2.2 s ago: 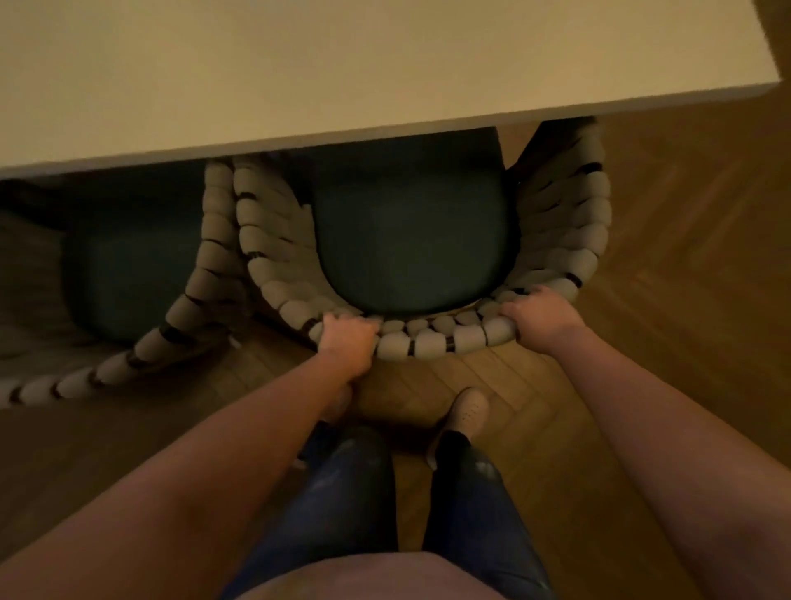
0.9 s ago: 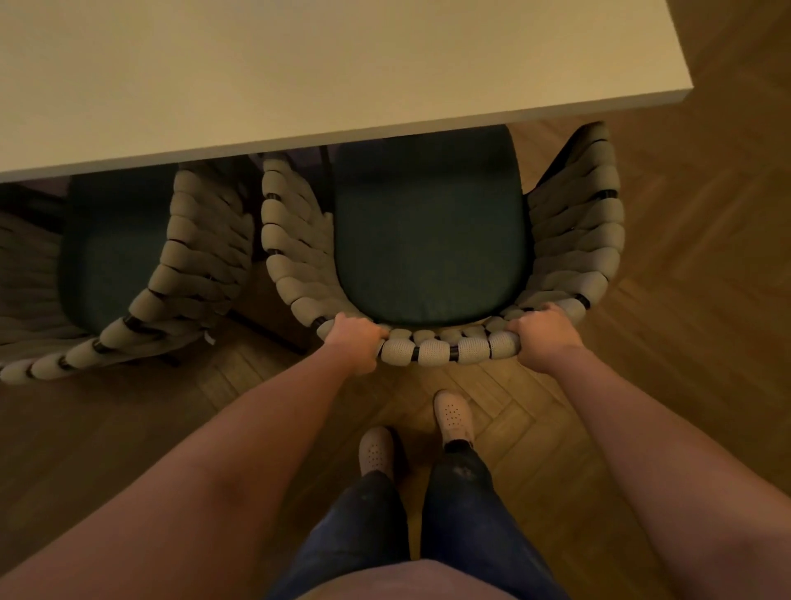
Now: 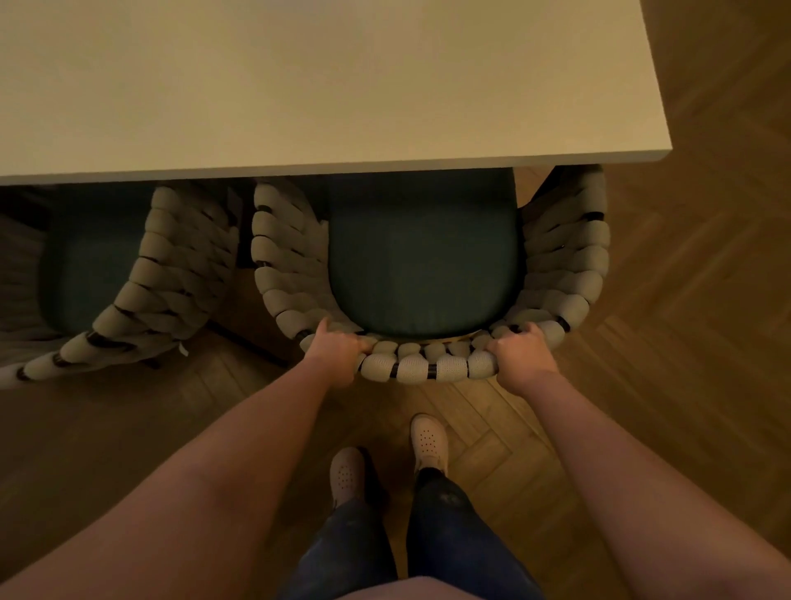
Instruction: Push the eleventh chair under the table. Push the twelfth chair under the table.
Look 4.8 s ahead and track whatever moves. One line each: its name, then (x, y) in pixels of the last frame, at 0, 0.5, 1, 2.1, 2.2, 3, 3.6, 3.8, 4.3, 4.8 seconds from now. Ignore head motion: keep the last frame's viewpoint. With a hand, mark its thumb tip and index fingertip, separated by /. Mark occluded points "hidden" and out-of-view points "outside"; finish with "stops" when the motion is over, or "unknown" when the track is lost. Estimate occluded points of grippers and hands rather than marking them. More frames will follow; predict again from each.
woven chair with green seat: (426, 272) (429, 274) (435, 267) (403, 263) stops
woven chair with green seat: (105, 275) (105, 275) (105, 275) (105, 275) (105, 275) (130, 271) (156, 308) (162, 296) (183, 270) (196, 275)
left hand: (356, 364)/(375, 344) (351, 370)/(369, 346) (356, 363)/(376, 342) (50, 398)/(38, 335) (24, 403)/(12, 339) outside outside outside outside/(0, 356) outside/(20, 347)
right hand: (501, 358)/(491, 355) (500, 365)/(490, 360) (506, 360)/(495, 353) (114, 386)/(128, 326) (94, 385)/(102, 326) (55, 374)/(61, 359) (42, 441)/(52, 424) (50, 430)/(57, 412) (76, 378)/(81, 356) (86, 370)/(92, 355)

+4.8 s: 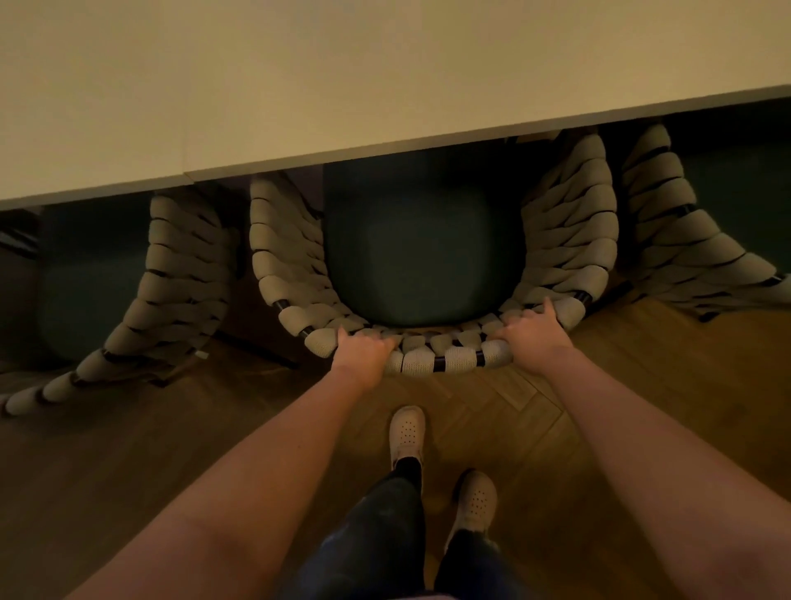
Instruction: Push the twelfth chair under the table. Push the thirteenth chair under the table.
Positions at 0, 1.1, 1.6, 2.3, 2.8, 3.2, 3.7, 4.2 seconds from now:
woven chair with green seat: (430, 257) (377, 254) (377, 254) hidden hidden hidden hidden hidden
left hand: (379, 364)/(395, 337) outside outside outside outside outside outside outside
right hand: (507, 349)/(488, 335) outside outside outside outside outside outside outside

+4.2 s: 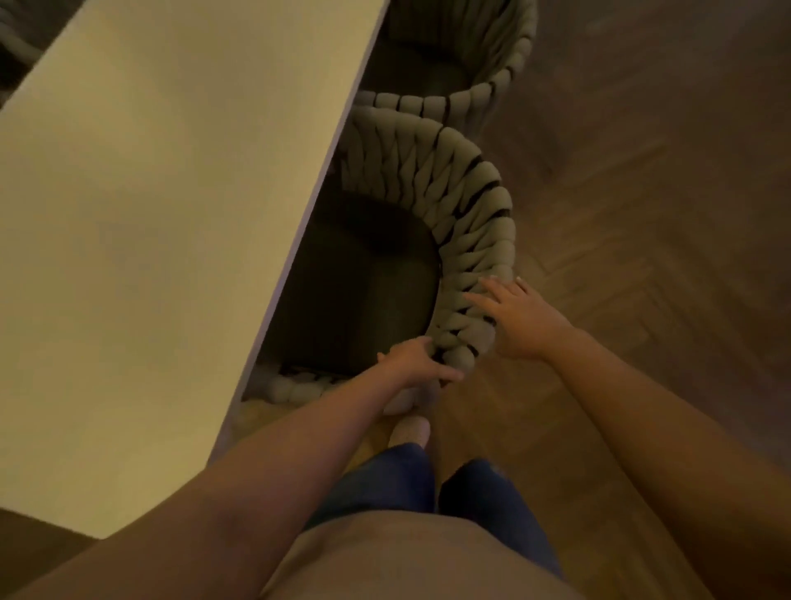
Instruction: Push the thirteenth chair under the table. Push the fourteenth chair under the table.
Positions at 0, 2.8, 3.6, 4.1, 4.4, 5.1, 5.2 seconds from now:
woven chair with dark olive seat: (389, 266) (361, 334) (353, 338) (349, 337) (343, 350) stops
left hand: (465, 376)/(434, 345) (475, 408)/(449, 392) (472, 402)/(443, 386) (495, 388)/(442, 378) (499, 249)/(449, 249) (554, 80)/(513, 64) (552, 78)/(511, 67)
right hand: (487, 341)/(465, 287) (474, 308)/(466, 313) (474, 307)/(461, 313) (483, 310)/(456, 316) (502, 255)/(452, 238) (567, 42)/(529, 25) (554, 23)/(522, 18)

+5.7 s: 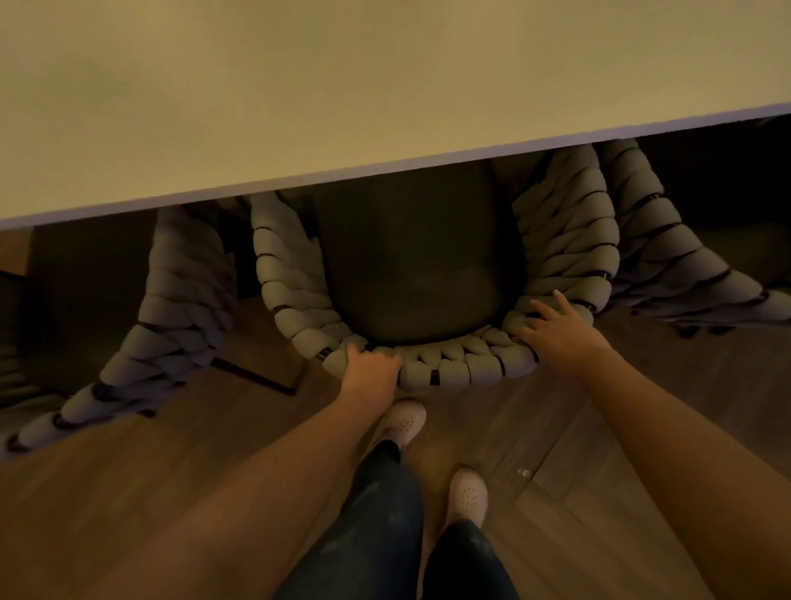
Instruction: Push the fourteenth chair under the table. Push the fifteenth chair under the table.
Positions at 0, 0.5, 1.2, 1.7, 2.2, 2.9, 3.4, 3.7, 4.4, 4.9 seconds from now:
woven chair with dark olive seat: (430, 266) (424, 296) (416, 278) (410, 275) stops
left hand: (391, 377)/(397, 361) (386, 414)/(389, 397) (365, 384)/(365, 366) (358, 377)/(361, 354) (356, 380)/(360, 367) (515, 387)/(490, 318) outside outside outside outside
right hand: (534, 348)/(511, 330) (529, 396)/(508, 383) (511, 360)/(486, 346) (505, 352)/(487, 346) (505, 355)/(481, 345) (553, 354)/(523, 321) outside outside outside outside

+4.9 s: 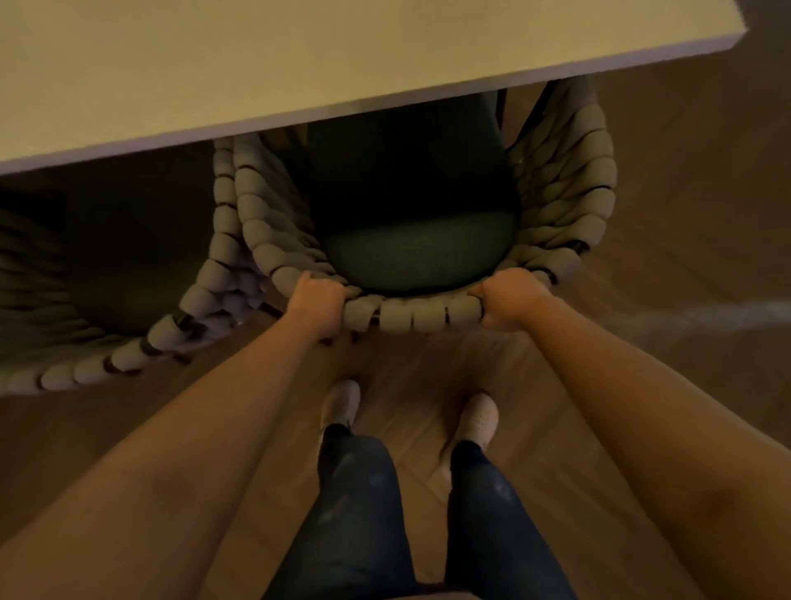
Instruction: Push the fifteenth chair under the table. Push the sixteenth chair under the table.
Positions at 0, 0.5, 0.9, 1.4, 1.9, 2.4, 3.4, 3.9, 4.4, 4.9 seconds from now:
woven chair with green seat: (420, 210) (454, 242) (474, 238) (484, 204) (485, 204) (484, 205) (479, 199) stops
woven chair with dark olive seat: (130, 260) (130, 260) (130, 260) (130, 260) (130, 260) (130, 260) (130, 260) (137, 264) (140, 269) (154, 265)
left hand: (350, 322)/(361, 293) (386, 358)/(393, 352) (413, 364)/(416, 352) (428, 297)/(438, 278) (427, 292)/(442, 267) (408, 303)/(419, 273) (97, 402)/(59, 342) (2, 378)/(24, 347) outside/(23, 367) (37, 390)/(58, 363)
right hand: (478, 313)/(470, 305) (528, 362)/(527, 360) (547, 361)/(542, 358) (560, 304)/(546, 296) (564, 291)/(544, 283) (558, 307)/(542, 292) (160, 362)/(133, 303) (134, 364)/(135, 342) (138, 380)/(145, 385) (162, 367)/(167, 365)

